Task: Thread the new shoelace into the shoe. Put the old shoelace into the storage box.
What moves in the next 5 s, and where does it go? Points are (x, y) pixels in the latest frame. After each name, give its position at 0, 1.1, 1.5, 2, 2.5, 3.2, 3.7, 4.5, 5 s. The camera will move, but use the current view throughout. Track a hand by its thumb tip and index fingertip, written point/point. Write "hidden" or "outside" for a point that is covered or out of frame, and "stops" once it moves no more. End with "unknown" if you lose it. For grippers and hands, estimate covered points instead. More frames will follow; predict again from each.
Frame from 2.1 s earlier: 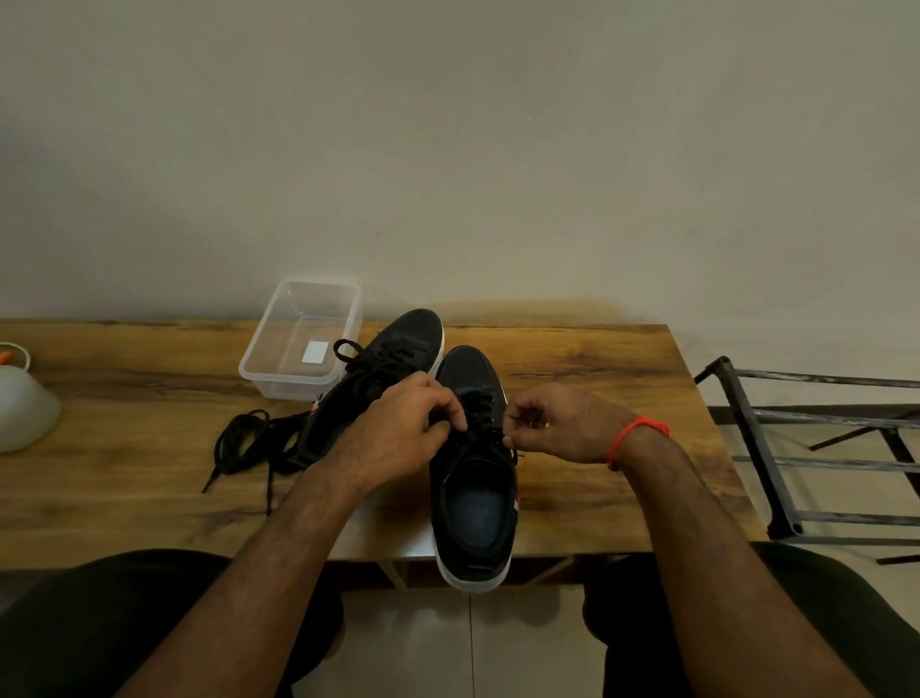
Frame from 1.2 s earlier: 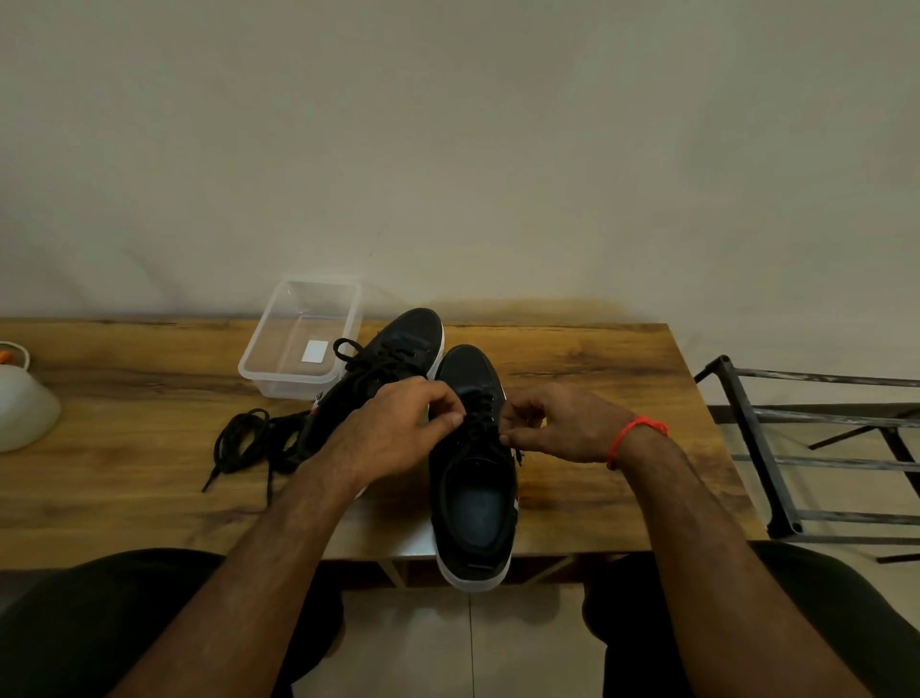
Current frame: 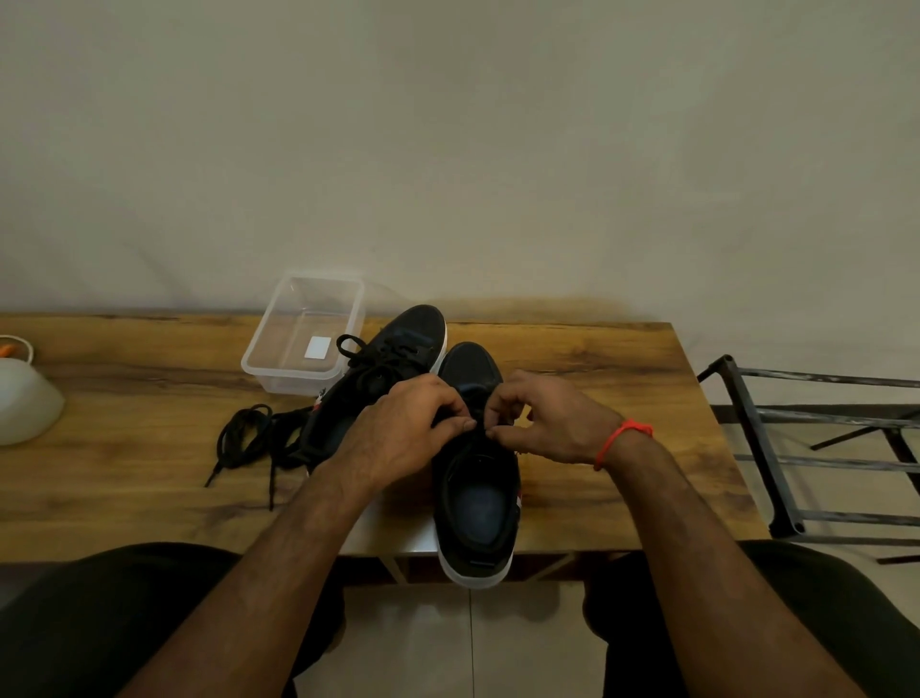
black sneaker with white sole: (476, 465) (475, 464) (475, 465) (475, 465) (476, 465) (481, 458) (501, 421) (499, 393) (500, 392)
black sneaker with white sole: (372, 379) (372, 379) (372, 379) (372, 379) (372, 379) (380, 384) (406, 407) (422, 382) (423, 383)
left hand: (475, 418)/(469, 419) (469, 417)/(463, 420) (470, 416)/(464, 420) (467, 409)/(462, 414) (461, 410)/(454, 417) (379, 437)/(366, 406) (434, 413)/(408, 406) (455, 421)/(413, 361) (458, 418)/(418, 360)
right hand: (488, 431)/(488, 425) (485, 448)/(503, 441) (500, 437)/(508, 438) (508, 433)/(517, 442) (514, 445)/(516, 455) (508, 474)/(518, 431) (532, 432)/(539, 395) (534, 417)/(528, 372) (530, 419)/(524, 371)

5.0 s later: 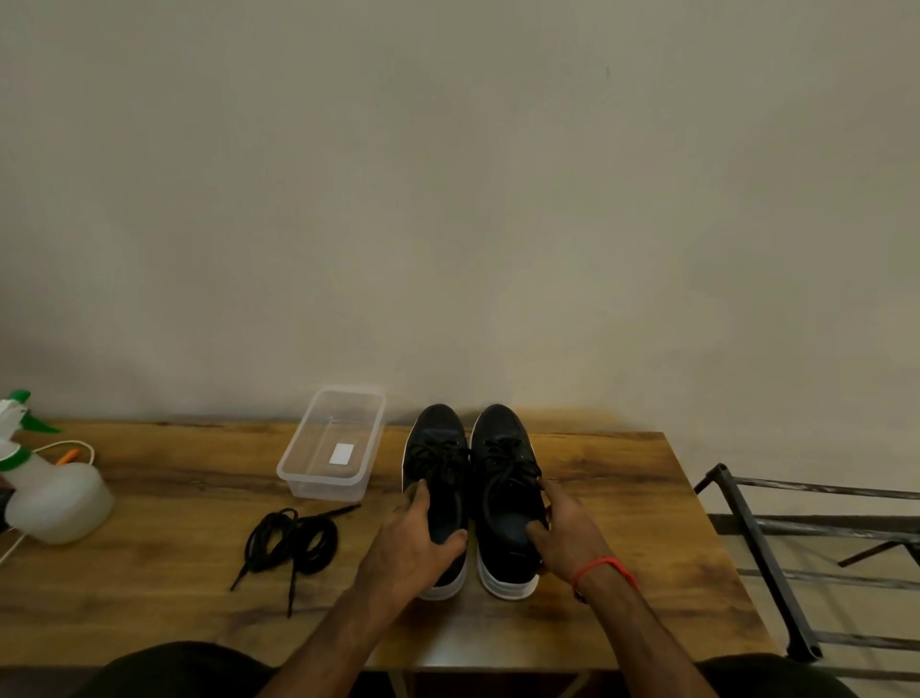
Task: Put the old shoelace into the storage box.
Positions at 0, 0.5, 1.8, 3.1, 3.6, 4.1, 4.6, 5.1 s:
black sneaker with white sole: (506, 499) (524, 499) (511, 479) stops
black sneaker with white sole: (436, 491) (455, 490) (438, 462) stops
coiled black shoelace: (315, 543) (315, 543) (295, 541) (335, 377) (321, 421) (299, 424) stops
coiled black shoelace: (269, 541) (269, 541) (262, 545) (238, 540) (238, 540) (238, 540) (254, 543) (316, 412)
left hand: (466, 525)/(431, 469) (487, 526)/(444, 469) (268, 527)/(268, 508) (298, 485)/(295, 458) (300, 494)/(301, 468) (247, 483)/(268, 448) (223, 486)/(257, 449) (234, 481)/(262, 446)
right hand: (533, 527)/(527, 480) (555, 527)/(542, 481) (285, 571)/(307, 513) (354, 385)/(340, 373) (324, 442)/(331, 429) (281, 521)/(271, 518) (274, 547)/(273, 540) (336, 403)/(329, 399)

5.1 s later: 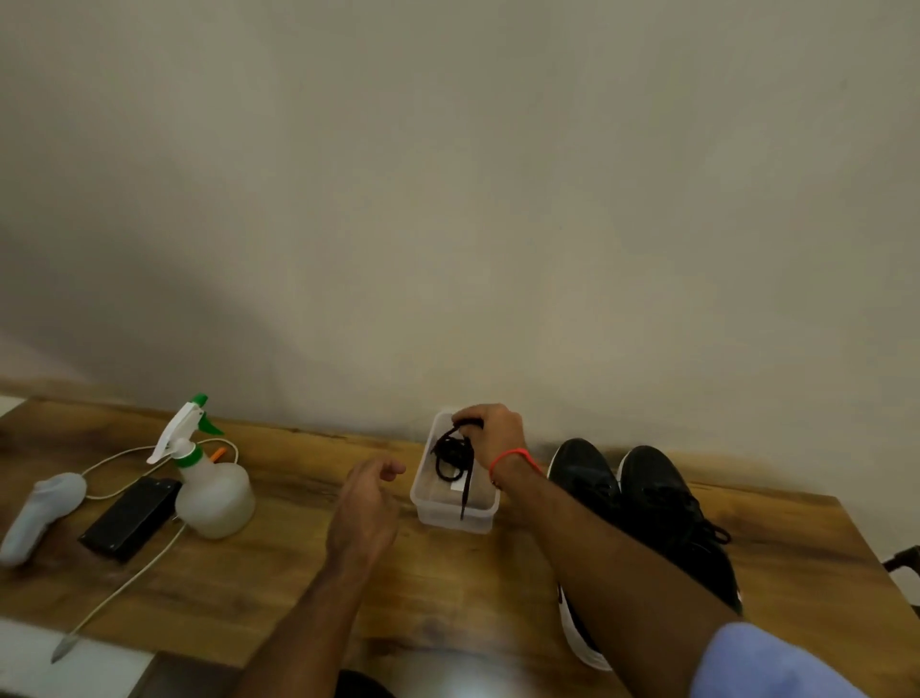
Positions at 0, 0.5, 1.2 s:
coiled black shoelace: (464, 440) (444, 488) (437, 489)
left hand: (373, 500)/(399, 466) (385, 495)/(407, 466) (410, 490)/(419, 473)
right hand: (468, 428)/(459, 423) (462, 467)/(439, 466) (476, 476)/(448, 463)

